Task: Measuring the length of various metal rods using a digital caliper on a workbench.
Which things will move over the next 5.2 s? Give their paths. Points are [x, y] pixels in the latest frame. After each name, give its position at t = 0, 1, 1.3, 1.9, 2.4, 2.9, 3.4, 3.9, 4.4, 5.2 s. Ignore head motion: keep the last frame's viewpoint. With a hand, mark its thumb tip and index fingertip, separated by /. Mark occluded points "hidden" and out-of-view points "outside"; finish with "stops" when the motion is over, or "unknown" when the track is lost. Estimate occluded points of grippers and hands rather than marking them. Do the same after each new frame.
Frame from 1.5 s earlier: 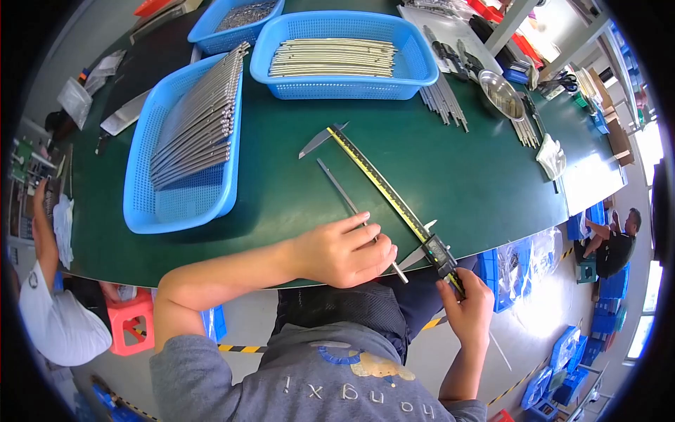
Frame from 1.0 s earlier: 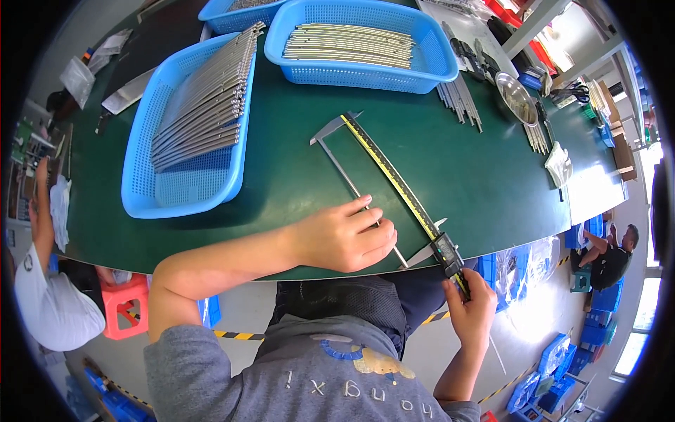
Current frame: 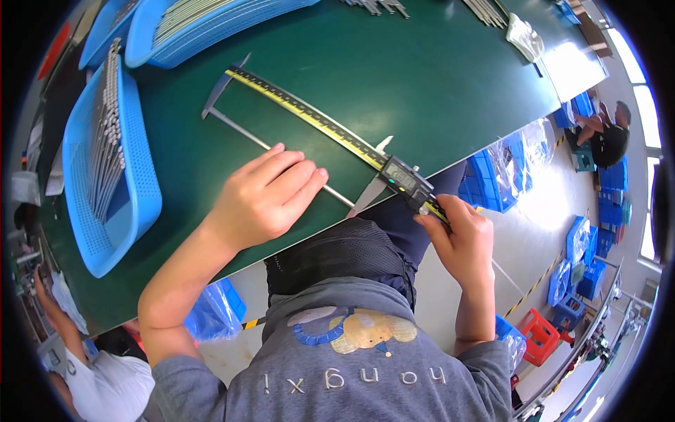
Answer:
digital caliper: [356, 148] [345, 147] [348, 137] [357, 132] [367, 134] [356, 129] [357, 134] [353, 142] [343, 147] [351, 141]
thin metal rod: [280, 156] [276, 152] outside hidden hidden hidden hidden hidden hidden hidden
thin metal rod: hidden hidden hidden hidden [181, 35] [283, 156] [281, 151] [278, 155] [274, 159] [262, 14]
left hand: [309, 187]/[319, 176] [299, 183]/[313, 170] outside [115, 62]/[122, 56] [226, 54]/[243, 38] [340, 204]/[342, 193] [322, 197]/[335, 182] [318, 197]/[333, 184] [310, 196]/[325, 185] [309, 43]/[340, 24]
right hand: [420, 216]/[437, 204] [410, 212]/[425, 195] [415, 207]/[432, 193] [421, 200]/[437, 186] [424, 201]/[440, 188] [425, 205]/[441, 188] [426, 210]/[438, 192] [421, 216]/[435, 202] [409, 219]/[425, 204] [412, 207]/[431, 197]

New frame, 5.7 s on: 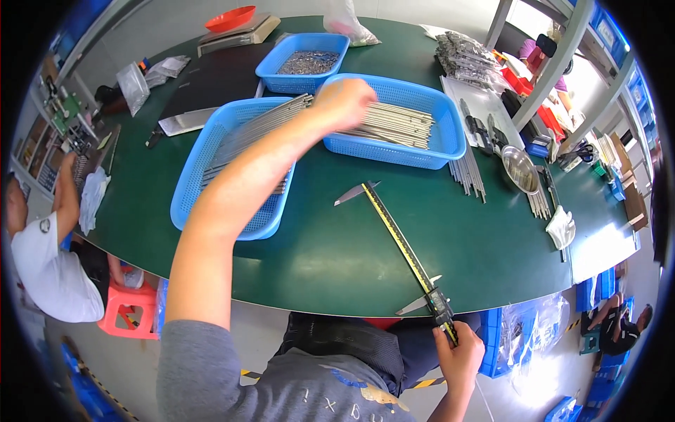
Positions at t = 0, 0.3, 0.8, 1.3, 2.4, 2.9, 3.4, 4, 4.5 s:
thin metal rod: hidden hidden hidden [367, 258] [365, 253] [366, 255] [363, 258] [383, 240] [374, 135]
left hand: [363, 104]/[371, 102] [305, 96]/[303, 98] [273, 76]/[280, 70] [390, 314]/[400, 305] [381, 298]/[394, 294] [378, 297]/[395, 295] [372, 291]/[391, 287] [394, 266]/[407, 261] [404, 139]/[398, 140]
right hand: [436, 331]/[451, 327] [435, 329]/[451, 325] [436, 329]/[449, 325] [436, 333]/[453, 326] [436, 339]/[450, 330] [435, 338]/[449, 333] [425, 340]/[441, 333] [430, 334]/[445, 334] [434, 331]/[450, 329]

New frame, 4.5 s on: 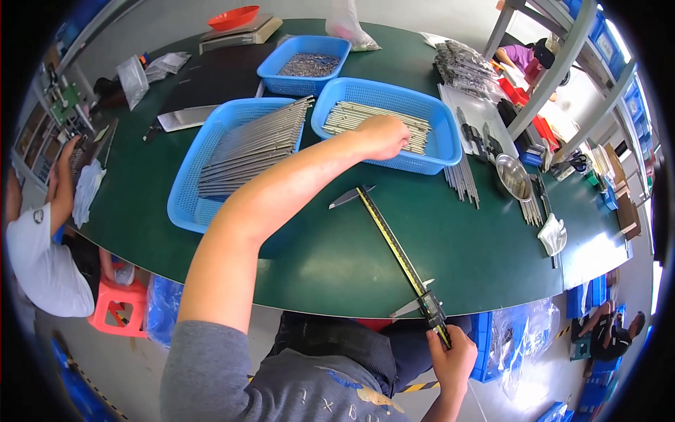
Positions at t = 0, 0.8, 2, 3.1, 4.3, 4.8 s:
thin metal rod: hidden [270, 112] [363, 260] [361, 255] [412, 132] [373, 81]
left hand: [404, 144]/[398, 145] [301, 91]/[301, 91] [384, 320]/[391, 315] [373, 304]/[385, 300] [431, 157]/[443, 155] [388, 33]/[394, 28]
right hand: [429, 334]/[445, 332] [428, 333]/[444, 331] [432, 337]/[448, 332] [424, 337]/[438, 338] [424, 335]/[440, 336] [437, 325]/[454, 322]

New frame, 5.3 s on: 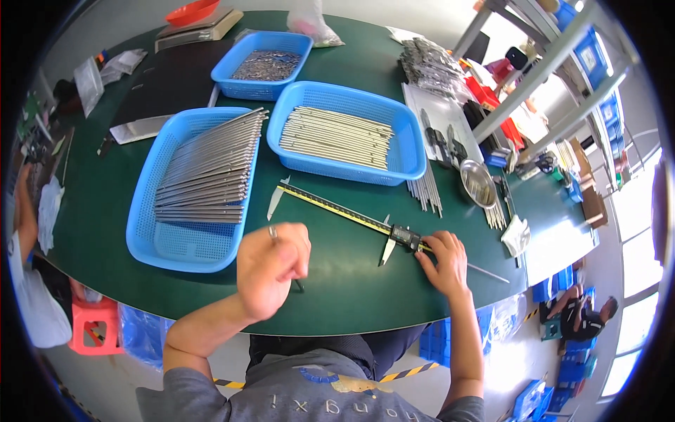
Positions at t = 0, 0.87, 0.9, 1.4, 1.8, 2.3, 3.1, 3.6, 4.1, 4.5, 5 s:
thin metal rod: [283, 256] [310, 236] [311, 238] [312, 242] [318, 248] [316, 243] [327, 245] [296, 232] [307, 253] [304, 251] [319, 251]
thin metal rod: hidden [347, 140] [347, 140] [386, 219] [363, 253] [352, 249] [356, 245] [368, 255] [369, 265] [365, 266] [368, 253]
left hand: [291, 245]/[298, 271] [303, 224]/[329, 218] [306, 224]/[332, 219] [290, 214]/[337, 220] [289, 214]/[342, 230] [287, 215]/[340, 228] [284, 215]/[328, 222] [286, 222]/[329, 229] [300, 261]/[309, 283] [300, 260]/[307, 282] [291, 221]/[334, 226]
right hand: [419, 255]/[426, 241] [353, 145]/[357, 145] [354, 145]/[357, 144] [405, 222]/[376, 213] [413, 261]/[361, 248] [409, 267]/[353, 247] [401, 272]/[354, 248] [372, 278]/[369, 255] [369, 281]/[370, 266] [367, 285]/[369, 269] [397, 263]/[363, 245]

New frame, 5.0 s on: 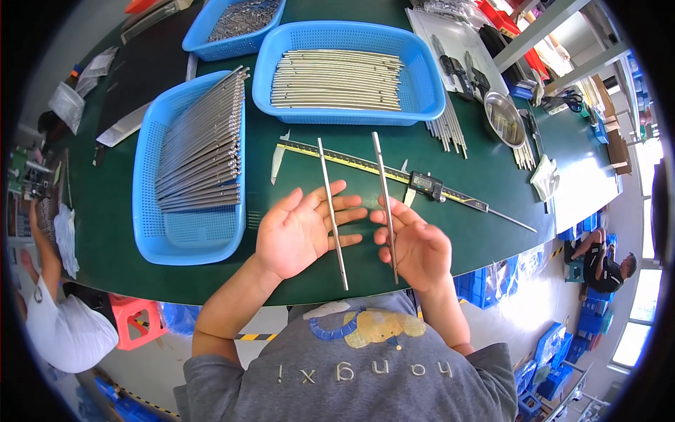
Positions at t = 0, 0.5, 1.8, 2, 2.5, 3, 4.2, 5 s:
thin metal rod: [332, 213] [334, 210] [336, 201] [336, 200] [322, 200] [332, 202] [328, 212] [328, 206]
thin metal rod: [387, 208] [380, 205] [332, 196] [320, 198] [339, 217] [399, 200] [336, 200] [390, 180]
right hand: [419, 220]/[381, 198] [446, 220]/[380, 192] [348, 270]/[354, 267] [347, 284]/[350, 276] [385, 310]/[362, 284] [396, 245]/[384, 203] [348, 246]/[350, 244] [399, 233]/[396, 232]

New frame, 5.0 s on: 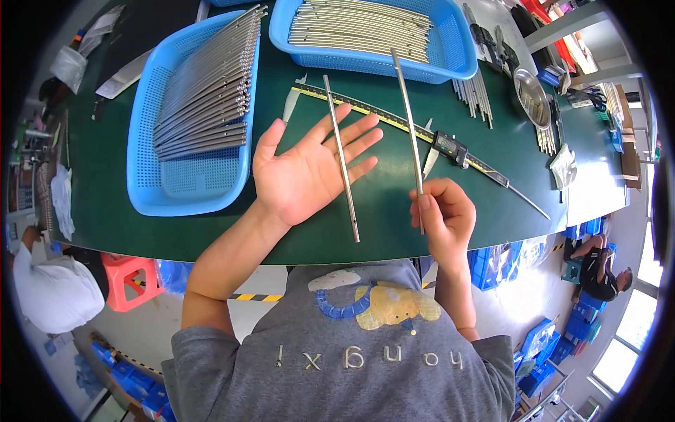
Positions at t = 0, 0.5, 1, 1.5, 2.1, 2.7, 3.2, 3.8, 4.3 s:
thin metal rod: [342, 157] [354, 160] [349, 155] [344, 155] [350, 152] [323, 166] [349, 163] [363, 144] [356, 146]
thin metal rod: [412, 137] [390, 140] [356, 154] [398, 135] [330, 165] [359, 143] [393, 139] [345, 145] [342, 147]
left hand: [276, 112]/[353, 105] [287, 120]/[354, 117] [285, 116]/[354, 110] [284, 117]/[352, 110] [294, 118]/[356, 111] [290, 116]/[356, 108] [288, 122]/[355, 119] [362, 136]/[377, 126] [345, 114]/[363, 115]
right hand: [417, 196]/[413, 194] [399, 202]/[395, 201] [368, 200]/[372, 194] [406, 194]/[403, 190] [357, 211]/[355, 206] [376, 203]/[373, 200] [399, 201]/[396, 199] [367, 201]/[372, 200] [389, 171]/[386, 176]

